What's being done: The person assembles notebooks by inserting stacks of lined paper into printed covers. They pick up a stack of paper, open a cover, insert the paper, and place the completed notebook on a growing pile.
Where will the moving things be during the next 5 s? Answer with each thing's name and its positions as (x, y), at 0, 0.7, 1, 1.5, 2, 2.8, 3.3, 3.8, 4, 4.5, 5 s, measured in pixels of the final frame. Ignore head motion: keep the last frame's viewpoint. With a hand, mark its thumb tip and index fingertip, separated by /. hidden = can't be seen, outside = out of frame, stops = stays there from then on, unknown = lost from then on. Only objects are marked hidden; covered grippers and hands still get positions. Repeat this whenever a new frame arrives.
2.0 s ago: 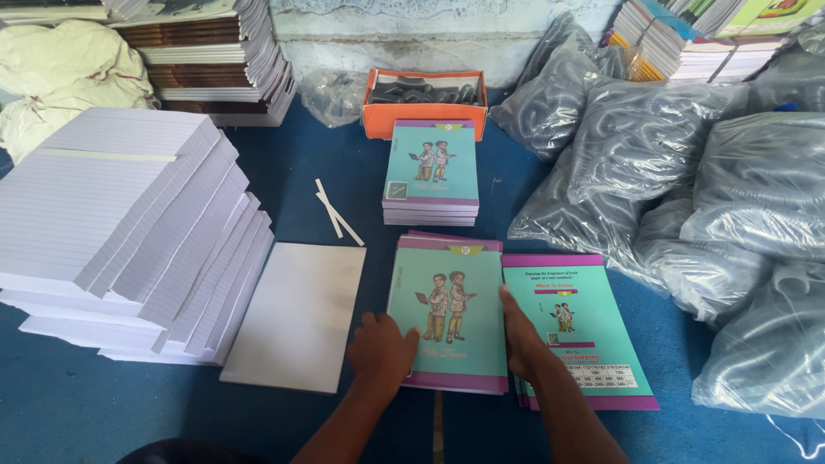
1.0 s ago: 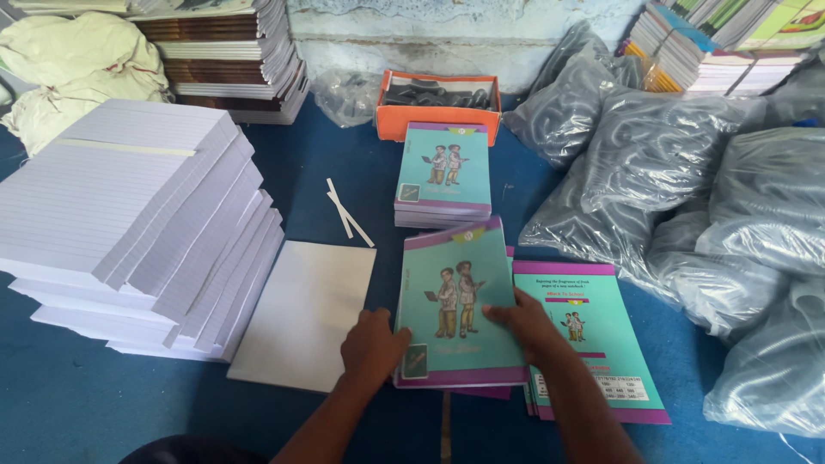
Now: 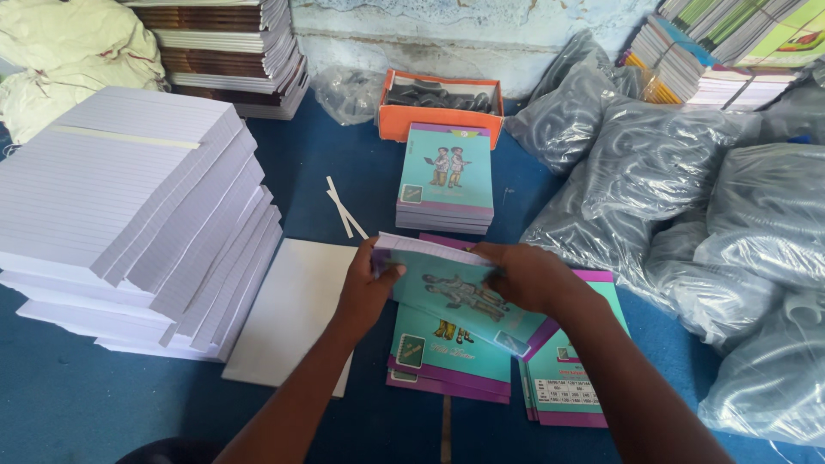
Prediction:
left hand: (402, 267)/(391, 240) (396, 271)/(390, 244) (397, 287)/(399, 255) (397, 289)/(395, 264) (391, 285)/(396, 268) (388, 284)/(389, 266) (385, 284)/(392, 278) (386, 286)/(391, 272) (384, 285)/(391, 277) (384, 283)/(391, 276) (388, 279)/(383, 271)
right hand: (485, 284)/(472, 250) (548, 303)/(551, 274) (547, 304)/(545, 287) (538, 302)/(538, 288) (537, 299)/(539, 283) (542, 299)/(540, 286) (538, 300)/(534, 289) (539, 302)/(537, 295) (541, 299)/(537, 290) (471, 293)/(472, 248) (452, 291)/(452, 270)

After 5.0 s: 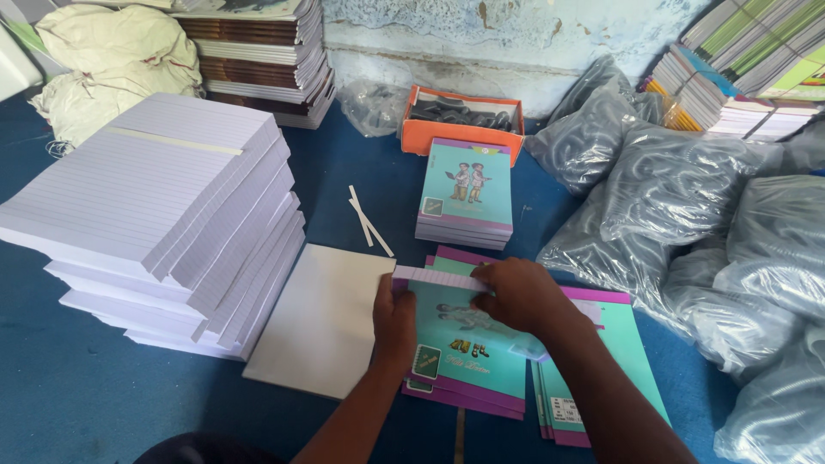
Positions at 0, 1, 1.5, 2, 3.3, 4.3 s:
teal and purple notebook: (480, 311) (489, 274) (492, 285) stops
left hand: (411, 290)/(406, 281) (457, 275)/(442, 263) (456, 282)/(444, 271) (452, 289)/(434, 274) (452, 288)/(436, 277) (444, 289)/(430, 276)
right hand: (475, 305)/(475, 284) (528, 287)/(525, 280) (520, 300)/(522, 292) (515, 309)/(525, 295) stops

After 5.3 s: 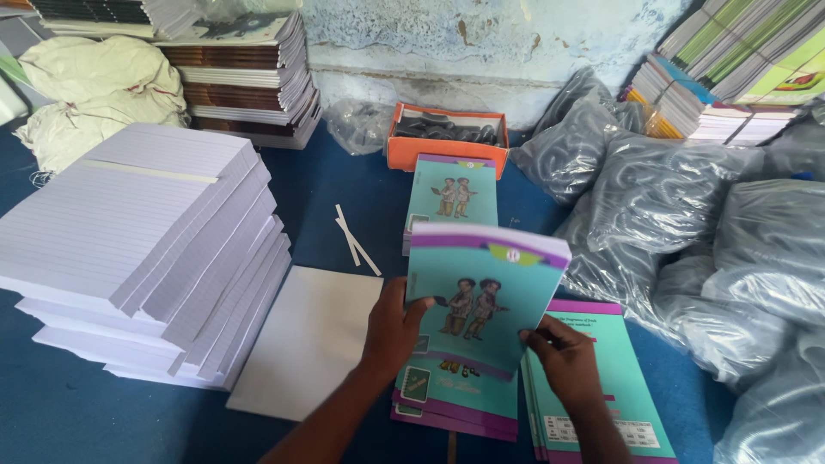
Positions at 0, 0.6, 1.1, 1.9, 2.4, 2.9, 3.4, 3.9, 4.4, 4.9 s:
teal and purple notebook: (480, 299) (459, 231) (460, 188) stops
left hand: (431, 297)/(418, 284) (426, 211)/(417, 211) (432, 170)/(426, 171) (430, 174)/(423, 176) (431, 176)/(426, 174) (430, 175)/(426, 175) (429, 176)/(423, 175) (429, 177)/(416, 173) (429, 180)/(411, 174) (428, 180)/(414, 184)
right hand: (524, 335)/(521, 318) (515, 235)/(509, 233) (504, 185)/(499, 192) (493, 185)/(491, 188) (493, 189)/(490, 192) (490, 192)/(494, 194) stops

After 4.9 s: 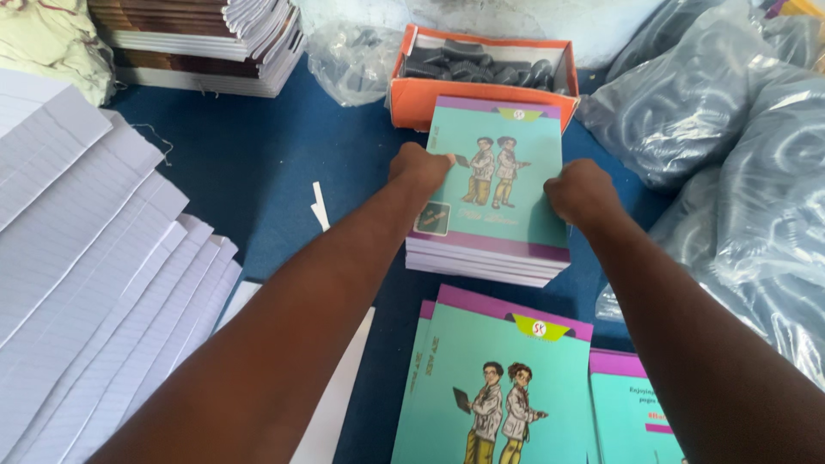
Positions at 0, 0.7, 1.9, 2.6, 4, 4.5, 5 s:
teal and purple notebook: (494, 174) (492, 185) (499, 187) (500, 186) (485, 193) stops
left hand: (453, 157)/(430, 162) (412, 131)/(389, 133) (446, 252)/(424, 237) (453, 250)/(407, 222) outside outside outside
right hand: (551, 184)/(559, 190) (584, 170)/(613, 131) (553, 275)/(565, 285) (553, 276)/(573, 291) outside/(527, 447) outside/(524, 439) outside/(520, 440)

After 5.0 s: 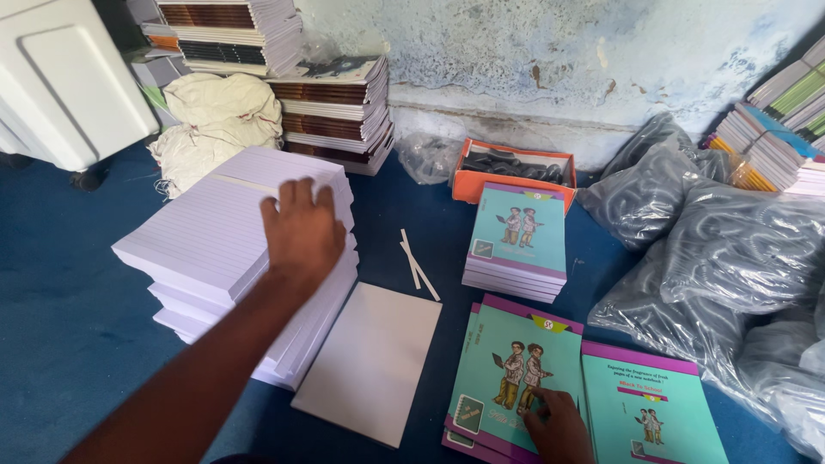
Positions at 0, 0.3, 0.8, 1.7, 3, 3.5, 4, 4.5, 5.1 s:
thin white paper strip: (255, 187) (252, 185) (283, 180) (429, 303) (409, 260) (405, 246) stops
left hand: (336, 224)/(321, 193) (321, 210)/(299, 208) (319, 189)/(315, 195) (385, 272)/(391, 267) (367, 339)/(369, 333) (372, 341)/(375, 335) (373, 340)/(379, 332) (375, 322)/(377, 313) (301, 240)/(302, 222)
right hand: (526, 415)/(537, 393) (525, 414)/(536, 391) (521, 409)/(534, 396) (467, 340)/(473, 329) (424, 277)/(421, 288) (419, 254)/(416, 263) (416, 263)/(434, 260) (425, 303)/(432, 296) (435, 324)/(440, 316)

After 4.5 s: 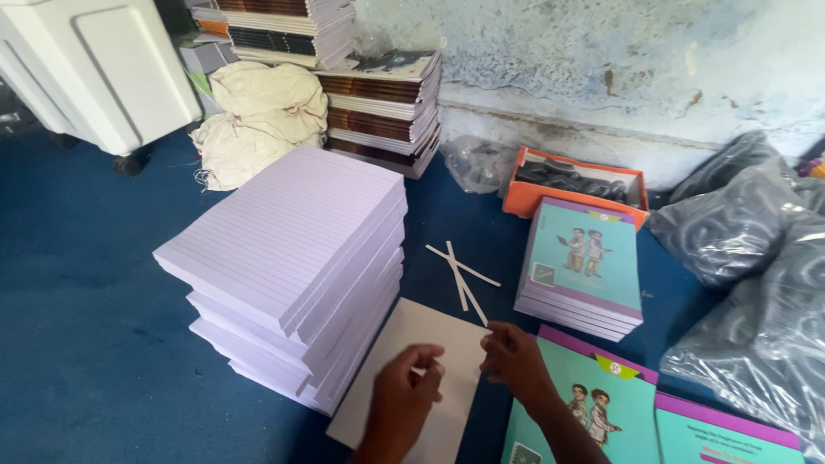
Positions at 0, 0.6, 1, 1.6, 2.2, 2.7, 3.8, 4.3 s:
sheaf of lined paper: (286, 220) (286, 220) (286, 220) (295, 230) (298, 230) (295, 222) (299, 223) (308, 218)
left hand: (440, 365)/(441, 353) (372, 275)/(373, 253) (294, 358)/(334, 277) (280, 342)/(329, 271) (279, 318)/(310, 278) (280, 296)/(285, 257) (276, 290)/(286, 255) (298, 326)/(300, 270)
right hand: (487, 339)/(491, 329) (498, 364)/(501, 353) (492, 359)/(496, 347) (490, 359)/(495, 347) (484, 359)/(489, 346) (456, 338)/(459, 324) (324, 221)/(324, 249) (335, 243)/(341, 233)

